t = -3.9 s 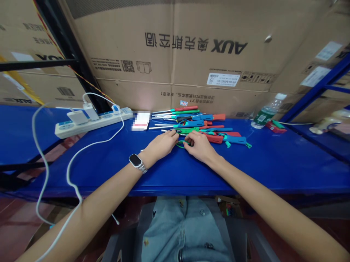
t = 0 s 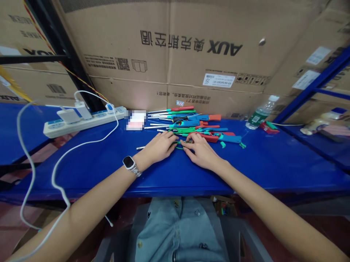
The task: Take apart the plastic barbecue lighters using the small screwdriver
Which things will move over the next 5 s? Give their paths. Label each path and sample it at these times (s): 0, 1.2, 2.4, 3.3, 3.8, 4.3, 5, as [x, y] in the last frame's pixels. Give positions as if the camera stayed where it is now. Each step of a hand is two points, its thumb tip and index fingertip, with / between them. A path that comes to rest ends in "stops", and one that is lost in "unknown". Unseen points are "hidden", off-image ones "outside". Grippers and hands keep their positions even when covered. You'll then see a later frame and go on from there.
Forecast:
left hand: [177, 144]/[178, 142] [168, 145]/[175, 148] [169, 145]/[172, 148] [176, 144]/[175, 141] [174, 145]/[178, 144] [174, 145]/[175, 143] [177, 150]/[176, 147]

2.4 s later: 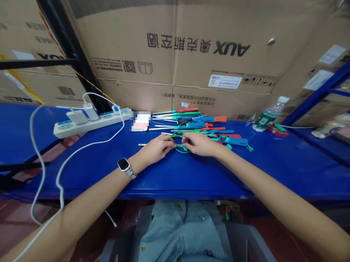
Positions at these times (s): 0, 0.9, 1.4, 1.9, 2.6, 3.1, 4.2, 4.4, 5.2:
green barbecue lighter with metal nozzle: [180, 148] [181, 148] [182, 148] [182, 148] [181, 148] [182, 147] [177, 147] [177, 147] [172, 147]
green lighter casing half: [187, 131] [187, 131] [187, 131] [187, 131] [187, 131] [187, 131] [177, 128] [178, 134] [177, 145]
left hand: [173, 147]/[177, 150] [181, 146]/[180, 143] [178, 147]/[183, 146] [178, 147]/[180, 145] [181, 152]/[180, 149] [177, 154]/[180, 153] [170, 134]/[170, 128] [174, 135]/[172, 131] [164, 132]/[164, 136]
right hand: [185, 145]/[184, 145] [184, 147]/[185, 147] [184, 147]/[184, 146] [184, 147]/[185, 146] [184, 148]/[185, 148] [184, 148]/[181, 143] [183, 130]/[174, 125] [183, 137]/[174, 130] [178, 149]/[174, 140]

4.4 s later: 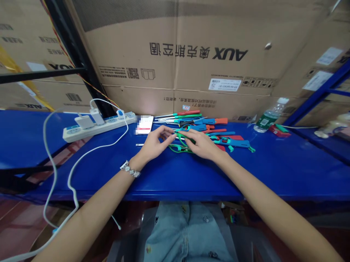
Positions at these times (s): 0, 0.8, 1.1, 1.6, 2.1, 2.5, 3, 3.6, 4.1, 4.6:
green lighter casing half: [180, 136] [181, 146] stops
left hand: [176, 137]/[174, 134] [167, 134]/[167, 138] [171, 145]/[173, 143] [171, 152]/[174, 144] [176, 156]/[175, 146] [180, 155]/[179, 147] [170, 148]/[172, 147] [174, 150]/[177, 148] [172, 148]/[173, 147] [173, 148]/[173, 147]
right hand: [185, 139]/[176, 132] [181, 150]/[176, 142] [181, 150]/[177, 142] [182, 152]/[178, 143] [178, 151]/[177, 146] [179, 150]/[179, 148] [180, 148]/[181, 147] [182, 149]/[181, 147] [181, 150]/[185, 150] [182, 150]/[180, 144]

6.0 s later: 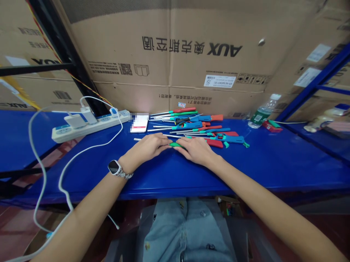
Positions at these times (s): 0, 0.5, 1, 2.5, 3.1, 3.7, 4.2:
green barbecue lighter with metal nozzle: [174, 146] [183, 140] [195, 142] [179, 133] [177, 134] [180, 136] [180, 134]
green lighter casing half: [175, 145] [185, 139] [196, 152] hidden hidden [179, 137] [175, 136]
left hand: [171, 146]/[174, 145] [168, 133]/[169, 127] [207, 117]/[204, 129] [179, 136]/[175, 138] [177, 136]/[173, 139] [180, 140]/[178, 136] [175, 139]/[173, 139]
right hand: [174, 148]/[178, 147] [178, 138]/[182, 144] [193, 128]/[186, 128] [210, 111]/[206, 118] [207, 115]/[206, 122] [182, 130]/[187, 132] [191, 125]/[192, 130]

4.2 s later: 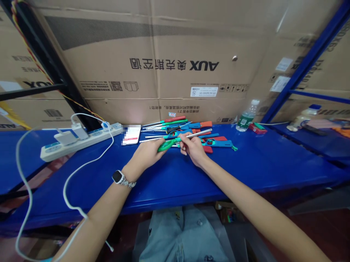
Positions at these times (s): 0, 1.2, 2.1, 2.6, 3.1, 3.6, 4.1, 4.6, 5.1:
green barbecue lighter with metal nozzle: [170, 143] [181, 148] [173, 140] [172, 145] [166, 137] [161, 141] [168, 156] [162, 159] [165, 160]
green lighter casing half: [166, 146] [178, 152] [167, 148] [166, 151] [162, 140] [156, 144] [165, 157] [154, 159] [158, 160]
small black and yellow screwdriver: [173, 130] [173, 130] [173, 130] [173, 130] [173, 130] [173, 130] [173, 128] [168, 120] [166, 133]
left hand: [166, 149]/[164, 149] [179, 154]/[178, 156] [184, 143]/[174, 152] [185, 150]/[172, 156] [171, 137]/[171, 138] [165, 143]/[160, 149] [173, 160]/[171, 155] [149, 145]/[151, 146] [150, 166]/[150, 159]
right hand: [178, 135]/[181, 139] [186, 131]/[195, 147] [174, 127]/[183, 138] [177, 126]/[181, 143] [172, 136]/[177, 149] [182, 136]/[181, 137] [177, 130]/[174, 129] [173, 126]/[173, 123] [161, 136]/[166, 133]

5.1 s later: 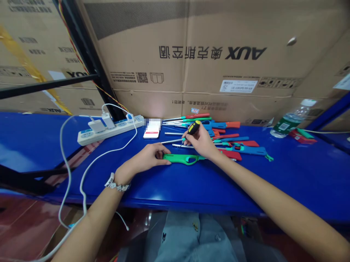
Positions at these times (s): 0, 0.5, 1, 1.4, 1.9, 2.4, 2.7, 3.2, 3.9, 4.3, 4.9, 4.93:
green barbecue lighter with metal nozzle: [188, 159] [194, 159] [207, 159] stops
green lighter casing half: [179, 158] [186, 157] [198, 156] stops
small black and yellow screwdriver: [191, 131] [192, 134] [205, 129] [196, 135] [203, 131] [207, 129] [209, 127] [207, 129] [196, 128] [188, 127] stops
left hand: [171, 163]/[170, 156] [177, 163]/[178, 154] [178, 150]/[178, 149] [173, 148]/[177, 146] [182, 151]/[180, 146] [184, 148]/[184, 148] [190, 151]/[189, 144] [189, 158]/[190, 151] [190, 159]/[188, 153] [190, 159]/[188, 154] [190, 159]/[186, 156] [190, 160]/[186, 156]
right hand: [185, 133]/[190, 130] [186, 135]/[192, 131] [198, 129]/[204, 128] [188, 137]/[194, 135] [195, 129]/[201, 129] [198, 128]/[204, 127] [201, 126]/[207, 125] [198, 128]/[202, 123] [185, 135]/[188, 128] [179, 136]/[184, 135] [184, 134]/[181, 134] [185, 135]/[182, 135]

